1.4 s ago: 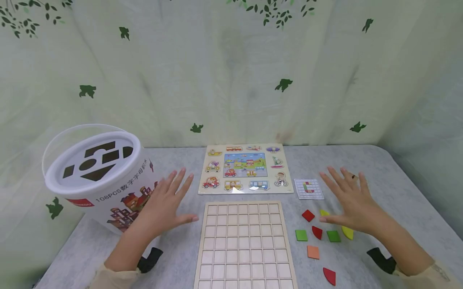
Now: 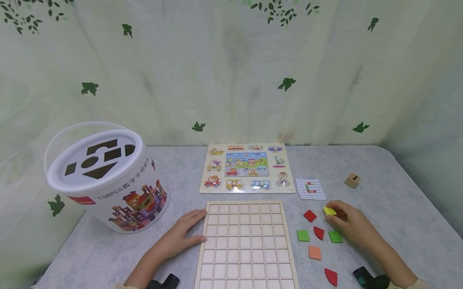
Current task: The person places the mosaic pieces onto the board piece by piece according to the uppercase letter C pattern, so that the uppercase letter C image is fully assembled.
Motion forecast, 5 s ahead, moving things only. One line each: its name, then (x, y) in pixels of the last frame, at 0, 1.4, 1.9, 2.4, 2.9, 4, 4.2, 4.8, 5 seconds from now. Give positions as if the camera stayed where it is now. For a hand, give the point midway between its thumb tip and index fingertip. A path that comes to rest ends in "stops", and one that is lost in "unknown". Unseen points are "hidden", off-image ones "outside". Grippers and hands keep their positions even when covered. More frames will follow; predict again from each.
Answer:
yellow quarter-circle tile: (330, 211) (237, 201) (236, 215) (235, 218) stops
right hand: (318, 211) (233, 200) (230, 215) (229, 217) (230, 219) (295, 208) (298, 211) (301, 214) (299, 211)

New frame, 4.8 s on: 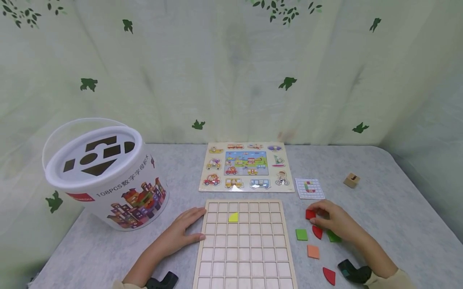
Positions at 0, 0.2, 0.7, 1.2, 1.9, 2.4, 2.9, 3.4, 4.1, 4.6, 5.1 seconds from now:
red square tile: (310, 214) (307, 210) (278, 197) (246, 202) (245, 217) stops
right hand: (300, 214) (298, 210) (269, 197) (238, 203) (237, 216) (237, 217) (247, 204) (298, 208) (332, 233) (336, 238) (339, 238)

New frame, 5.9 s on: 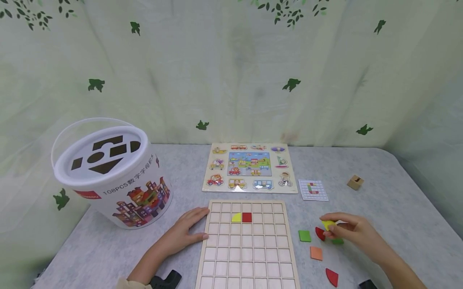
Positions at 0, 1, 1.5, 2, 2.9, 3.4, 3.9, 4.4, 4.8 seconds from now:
yellow quarter-circle tile: (328, 225) (262, 212) (257, 218) stops
green square tile: (305, 236) (305, 236) (305, 236) (305, 236) (305, 236) (302, 228) (269, 208) (242, 217) (240, 228)
right hand: (317, 222) (254, 211) (251, 216) (250, 216) (294, 231) (291, 229) (260, 207) (233, 218) (231, 229)

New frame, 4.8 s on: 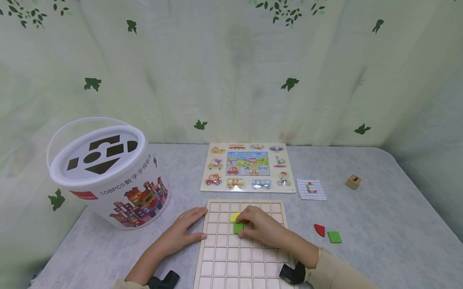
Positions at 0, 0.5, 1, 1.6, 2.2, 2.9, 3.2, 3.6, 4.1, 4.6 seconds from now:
green square tile: (334, 237) (334, 237) (334, 237) (334, 237) (334, 237) (335, 239) (333, 233) (308, 222) (251, 209) (237, 235)
right hand: (229, 229) (231, 228) (228, 228) (243, 221) (312, 225) (329, 241) (327, 235) (299, 222) (245, 210) (229, 235)

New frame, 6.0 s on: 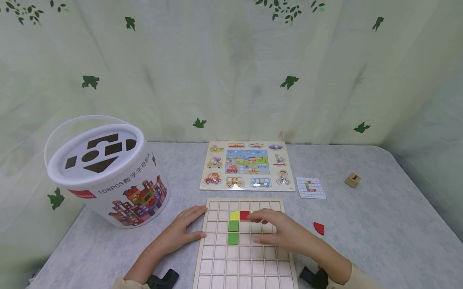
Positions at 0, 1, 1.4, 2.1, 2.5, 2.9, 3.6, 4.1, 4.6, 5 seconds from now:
red quarter-circle tile: (319, 228) (319, 228) (317, 226) (275, 234) (247, 254) (236, 254) (233, 251) stops
right hand: (243, 228) (311, 228) (309, 228) (269, 236) (240, 256) (228, 256) (226, 252) (236, 250) (287, 240) (300, 248)

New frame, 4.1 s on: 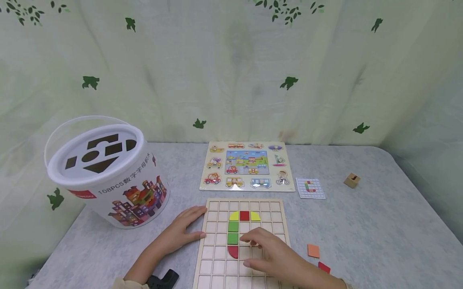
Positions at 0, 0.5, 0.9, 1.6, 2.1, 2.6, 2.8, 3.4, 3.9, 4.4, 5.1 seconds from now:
orange square tile: (313, 250) (313, 250) (313, 250) (298, 244) (259, 251) (247, 252) stops
red quarter-circle tile: (324, 267) (324, 267) (324, 267) (324, 267) (324, 267) (324, 267) (324, 267) (324, 267) (324, 267) (324, 271) (307, 247)
right hand: (235, 251) (287, 240) (300, 248) (287, 244) (250, 251) (238, 254) (238, 253) (241, 249) (290, 253) (311, 270) (296, 249)

